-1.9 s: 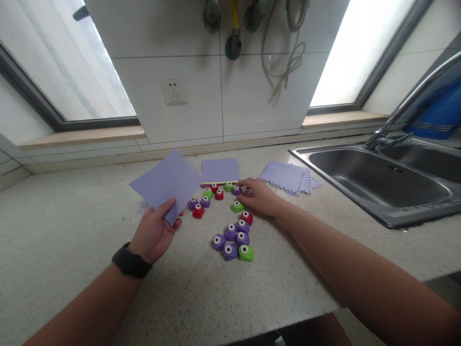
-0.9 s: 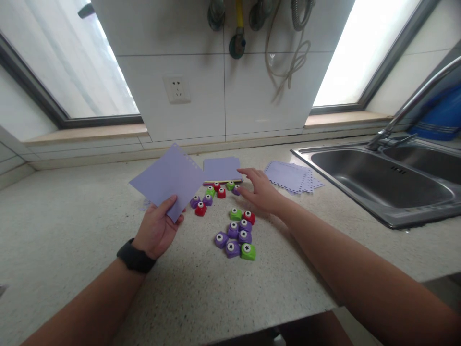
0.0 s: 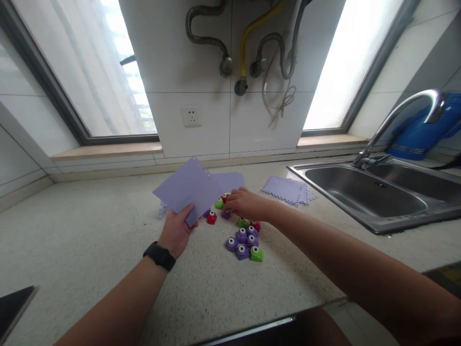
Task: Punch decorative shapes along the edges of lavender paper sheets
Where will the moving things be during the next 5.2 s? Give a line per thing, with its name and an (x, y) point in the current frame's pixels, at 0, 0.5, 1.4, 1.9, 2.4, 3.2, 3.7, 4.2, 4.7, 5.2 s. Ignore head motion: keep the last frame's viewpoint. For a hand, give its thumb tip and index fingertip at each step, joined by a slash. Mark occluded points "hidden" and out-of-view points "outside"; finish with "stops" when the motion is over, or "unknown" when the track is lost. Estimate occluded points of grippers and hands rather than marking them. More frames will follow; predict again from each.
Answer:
lavender paper sheet: (188, 190) (189, 191) (190, 191) (190, 191) (188, 192) (194, 194) (191, 192) (186, 200) (187, 211) (188, 212)
purple craft punch: (226, 212) (233, 216) (233, 215) (233, 199) (256, 182) (262, 183) (247, 192) (242, 204) stops
left hand: (197, 204)/(191, 198) (197, 205)/(191, 198) (197, 205)/(191, 198) (198, 205)/(192, 199) (199, 207)/(193, 201) (205, 209)/(198, 204) (203, 208)/(196, 200) (200, 206)/(194, 201) (200, 209)/(194, 209) (202, 209)/(197, 211)
right hand: (233, 210)/(225, 214) (234, 217)/(230, 216) (236, 220)/(227, 220) (231, 199)/(233, 204) (252, 192)/(258, 178) (257, 190)/(259, 181) (242, 203)/(246, 188) (234, 217)/(241, 201) stops

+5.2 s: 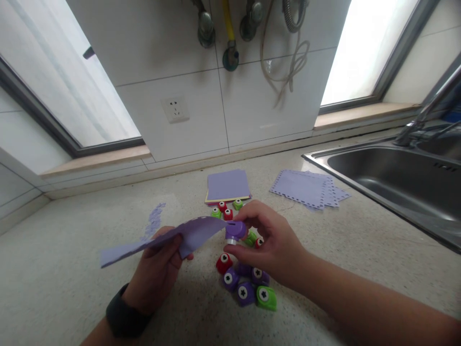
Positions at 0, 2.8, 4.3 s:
lavender paper sheet: (166, 239) (167, 252) (187, 219)
left hand: (184, 234)/(180, 234) (182, 241)/(186, 233) (193, 241)/(189, 245)
right hand: (225, 249)/(235, 224) (232, 247)/(229, 225) (229, 229)/(232, 219)

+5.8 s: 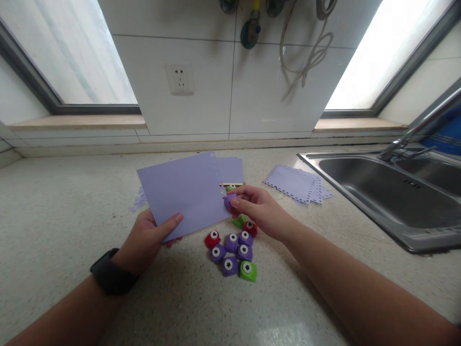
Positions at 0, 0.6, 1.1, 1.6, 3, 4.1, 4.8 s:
left hand: (185, 215)/(178, 221) (189, 218)/(181, 222) (189, 218)/(184, 219) (188, 219)/(184, 221) (191, 220)/(180, 234) (190, 220)/(186, 224) (191, 220)/(187, 221)
right hand: (228, 201)/(227, 198) (225, 205)/(226, 200) (225, 206)/(224, 199) (226, 213)/(224, 205) (225, 225)/(225, 212) (228, 226)/(231, 211) (227, 214)/(228, 208)

